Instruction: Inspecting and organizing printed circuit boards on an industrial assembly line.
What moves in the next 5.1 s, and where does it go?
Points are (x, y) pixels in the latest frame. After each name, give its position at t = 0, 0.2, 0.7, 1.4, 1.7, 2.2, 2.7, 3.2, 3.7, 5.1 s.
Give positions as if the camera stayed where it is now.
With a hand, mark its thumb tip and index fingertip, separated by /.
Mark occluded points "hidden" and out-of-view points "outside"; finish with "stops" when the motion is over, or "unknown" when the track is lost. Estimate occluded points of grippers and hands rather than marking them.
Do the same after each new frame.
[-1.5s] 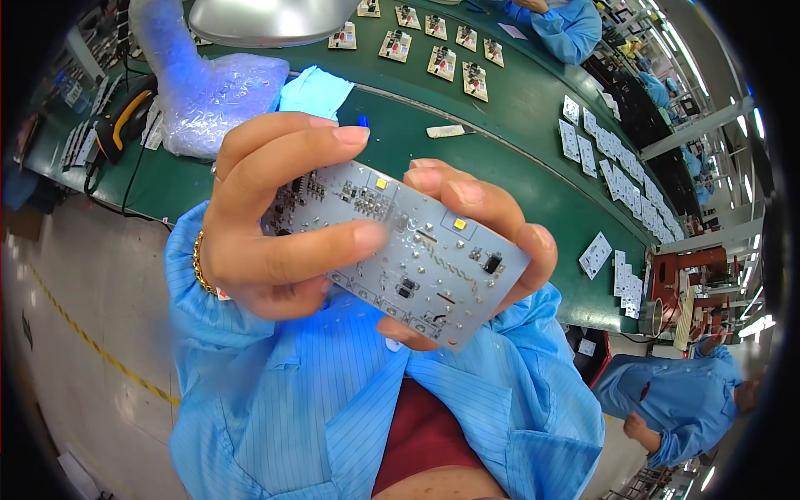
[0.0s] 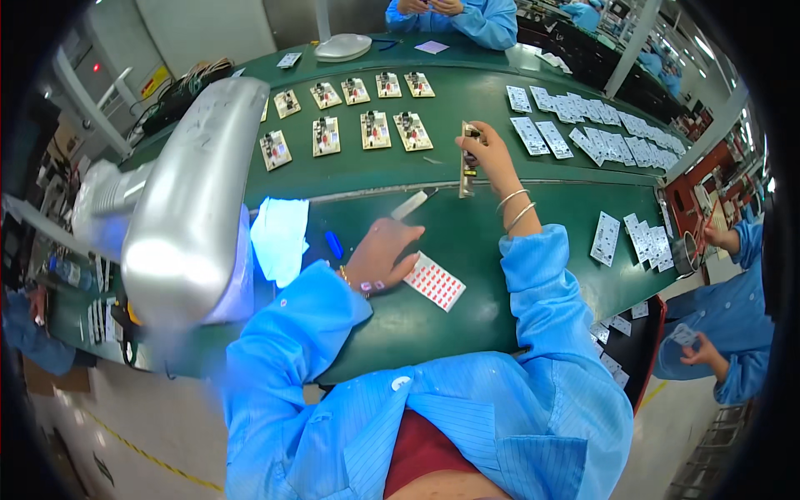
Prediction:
white and tan circuit board: (466, 160) (468, 138) (438, 131) stops
white and tan circuit board: (529, 135) (529, 135) (529, 135) (421, 157) (383, 202) (381, 201) (380, 205) (374, 207) (369, 203) (477, 132)
left hand: (412, 259)/(420, 232) (411, 266)/(420, 238) (403, 260)/(404, 236) (371, 224)/(344, 179) (369, 232)/(347, 180) (367, 232)/(333, 175) (361, 230)/(323, 174) (339, 194)/(345, 189) (323, 187)/(344, 184) (339, 200)/(347, 187)
right hand: (459, 137)/(467, 125) (455, 125)/(473, 111) (469, 107)/(484, 99) (445, 177)/(446, 141) (414, 215)/(401, 174) (411, 214)/(408, 167) (412, 225)/(408, 166) (409, 183)/(401, 200) (411, 181)/(398, 200) (528, 139)/(549, 122)

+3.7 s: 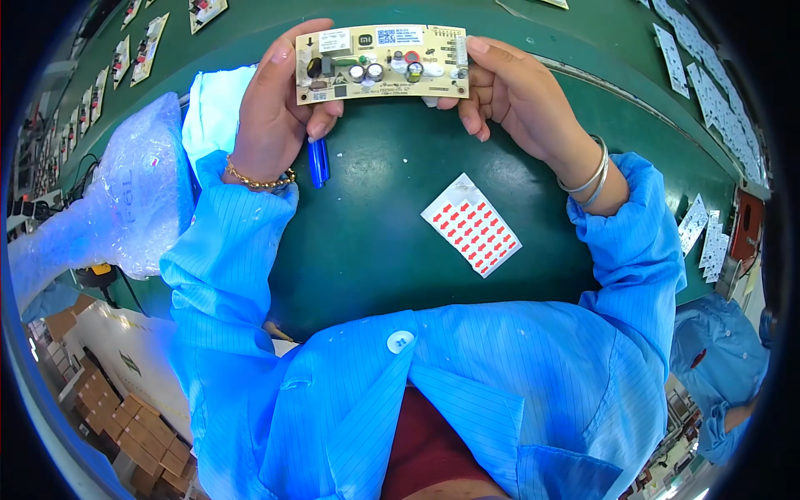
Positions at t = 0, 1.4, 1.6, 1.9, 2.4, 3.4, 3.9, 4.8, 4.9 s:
white and tan circuit board: (381, 62) outside stops
white and tan circuit board: (671, 60) (660, 50) (659, 52) (654, 33) (417, 80) (404, 80) (400, 76) stops
left hand: (281, 45)/(330, 30) (318, 62)/(339, 33) (320, 65)/(344, 38) (323, 71)/(338, 36) (387, 125)/(335, 29) (371, 133)/(263, 30) (367, 131)/(261, 35) (369, 137)/(261, 36) (369, 138)/(261, 36)
right hand: (476, 40)/(440, 67) (646, 42)/(678, 44) (648, 58)/(680, 66) (650, 44)/(681, 51) (451, 108)/(449, 31) (461, 114)/(488, 6) (462, 110)/(486, 9) (469, 102)/(480, 1) (468, 101)/(470, 7)

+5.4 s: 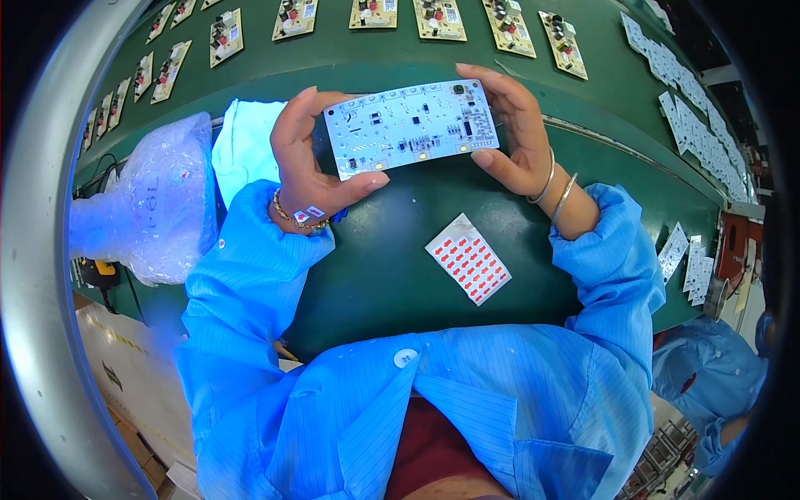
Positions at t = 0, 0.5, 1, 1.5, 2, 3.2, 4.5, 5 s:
white and tan circuit board: (411, 127) (413, 124) (420, 118) (416, 122) (418, 117) (412, 115) (584, 55) (578, 53)
left hand: (388, 182)/(309, 83) (386, 180)/(323, 86) (380, 170)/(322, 84) (380, 173)/(356, 97) (377, 161)/(325, 83) (333, 92)/(366, 87) (338, 105)/(345, 121) (340, 106)/(344, 122)
right hand: (472, 151)/(481, 72) (475, 150)/(484, 71) (488, 139)/(490, 63) (489, 143)/(486, 59) (488, 137)/(477, 65) (478, 89)/(456, 103) (602, 71)/(596, 67) (620, 77)/(625, 71)

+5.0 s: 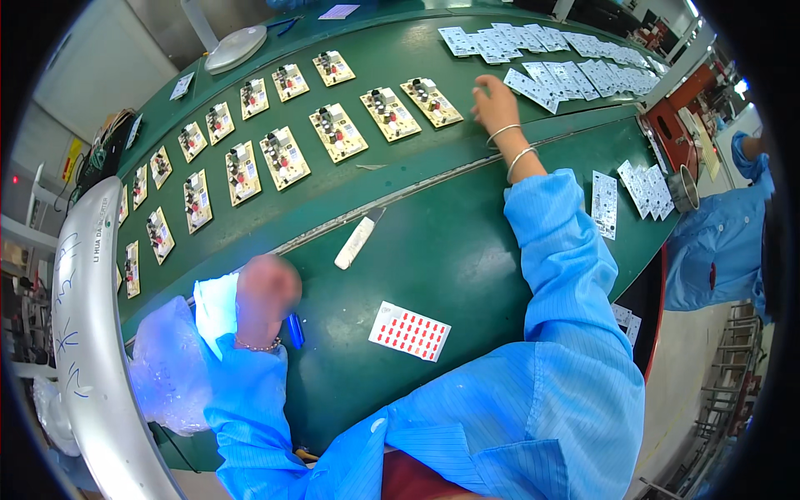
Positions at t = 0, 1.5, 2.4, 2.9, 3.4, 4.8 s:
white and tan circuit board: (531, 90) (316, 249) (317, 250) (311, 248) (315, 242) (305, 257)
left hand: (265, 263)/(274, 273) (315, 282)/(250, 246) (300, 292)/(223, 255) (303, 292)/(222, 266) (306, 288)/(227, 263) (301, 297)/(234, 265)
right hand: (475, 92)/(479, 82) (338, 253)/(296, 233) (356, 256)/(325, 187) (352, 247)/(321, 188) (349, 241)/(322, 182) (348, 246)/(311, 193)

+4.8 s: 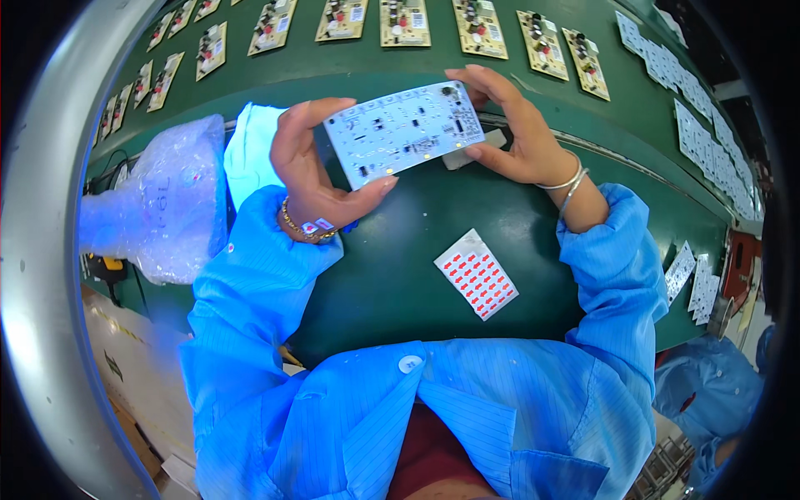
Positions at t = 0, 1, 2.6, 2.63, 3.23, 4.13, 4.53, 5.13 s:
white and tan circuit board: (404, 132) (419, 116) (617, 77) (614, 75) stops
white and tan circuit board: hidden hidden (684, 127) (684, 127) (678, 121) (441, 149) (442, 151) (452, 148)
left hand: (388, 177)/(324, 96) (358, 153)/(349, 97) (348, 116)/(354, 130) (348, 118)/(354, 130) (323, 105)/(332, 113) (400, 188)/(366, 98) (403, 191)/(380, 106) (403, 190)/(344, 82)
right hand: (470, 149)/(468, 68) (482, 154)/(499, 69) (633, 90)/(628, 83) (629, 88)/(626, 81) (668, 128)/(690, 138) (492, 178)/(510, 121) (494, 183)/(510, 116) (491, 187)/(524, 99)

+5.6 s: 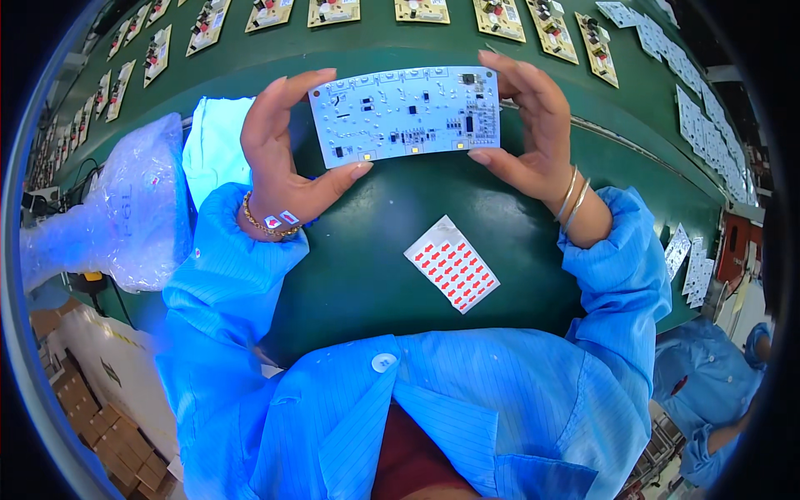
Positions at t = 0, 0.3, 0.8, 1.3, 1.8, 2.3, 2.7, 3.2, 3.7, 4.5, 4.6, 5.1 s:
white and tan circuit board: (405, 115) (399, 113) (390, 116) (400, 115) (370, 126) (400, 115) (393, 132) (395, 127) (365, 121) (411, 136) (402, 108) (635, 57)
left hand: (363, 162)/(288, 69) (355, 145)/(304, 60) (326, 140)/(304, 56) (340, 148)/(298, 56) (366, 169)/(285, 79) (342, 121)/(342, 80) (312, 91)/(337, 70) (324, 88)/(356, 87) (297, 82)/(329, 69) (416, 227)/(324, 77) (340, 177)/(286, 71) (298, 119)/(302, 84)
right hand: (471, 153)/(512, 63) (487, 145)/(516, 50) (493, 203)/(542, 71) (475, 191)/(523, 67) (467, 148)/(470, 60) (485, 107)/(473, 111) (481, 102)/(441, 159) (485, 91)/(421, 171) (437, 97)/(401, 161) (436, 60)/(418, 94) (464, 48)/(432, 78) (653, 86)/(641, 77)

